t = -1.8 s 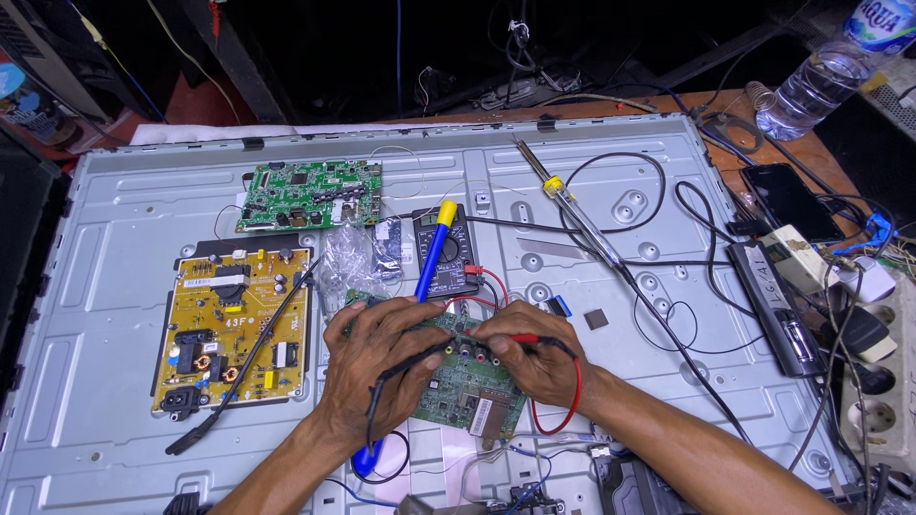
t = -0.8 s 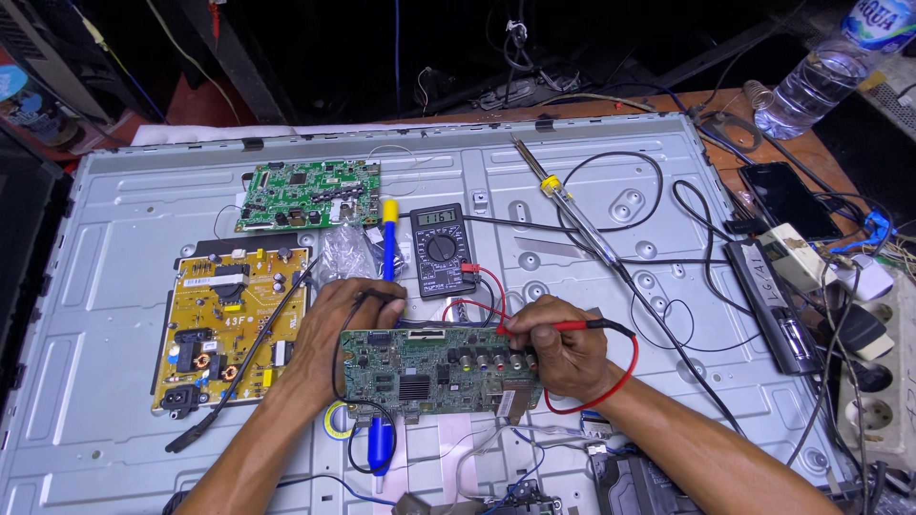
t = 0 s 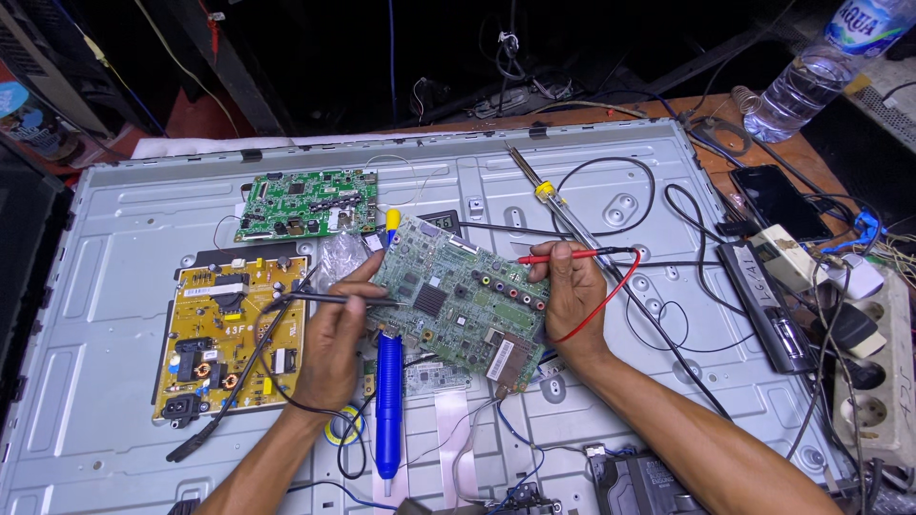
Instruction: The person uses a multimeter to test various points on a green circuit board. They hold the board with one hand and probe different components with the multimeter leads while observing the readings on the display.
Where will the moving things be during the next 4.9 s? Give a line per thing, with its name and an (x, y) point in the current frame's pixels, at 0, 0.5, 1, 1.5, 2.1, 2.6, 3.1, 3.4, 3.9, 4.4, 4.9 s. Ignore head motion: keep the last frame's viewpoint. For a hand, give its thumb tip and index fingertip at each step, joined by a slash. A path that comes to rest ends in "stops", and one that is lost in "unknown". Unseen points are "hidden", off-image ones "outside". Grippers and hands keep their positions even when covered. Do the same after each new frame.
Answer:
green circuit board with black heatsink: (459, 302) (450, 320) (446, 332) (450, 346) stops
black multimeter probe: (343, 299) (352, 298) (357, 304) (380, 312) (383, 314) stops
red multimeter probe: (565, 256) (534, 279) (496, 309) (491, 325) (483, 324) stops
left hand: (355, 297)/(385, 300) (370, 297)/(391, 289) (372, 303)/(393, 290) (390, 313)/(409, 300) (397, 316)/(413, 303) (403, 317)/(417, 304) stops
right hand: (564, 244)/(535, 252) (515, 276)/(507, 270) (484, 312)/(472, 298) (472, 321)/(456, 307) stops

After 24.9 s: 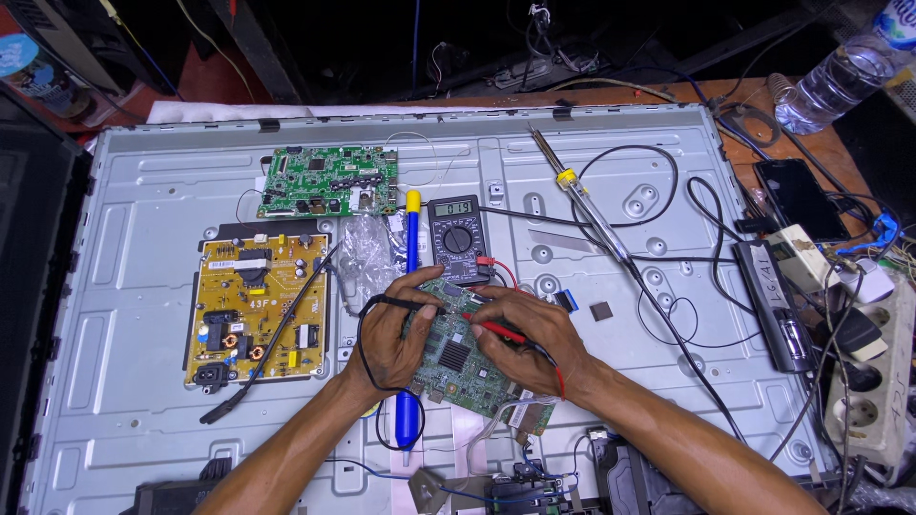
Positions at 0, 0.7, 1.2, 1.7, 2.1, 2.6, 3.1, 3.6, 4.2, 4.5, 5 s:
red multimeter probe: (499, 329) (496, 334) (496, 334) (496, 334) (497, 335) (497, 333) (497, 335) (497, 334) (502, 339) stops

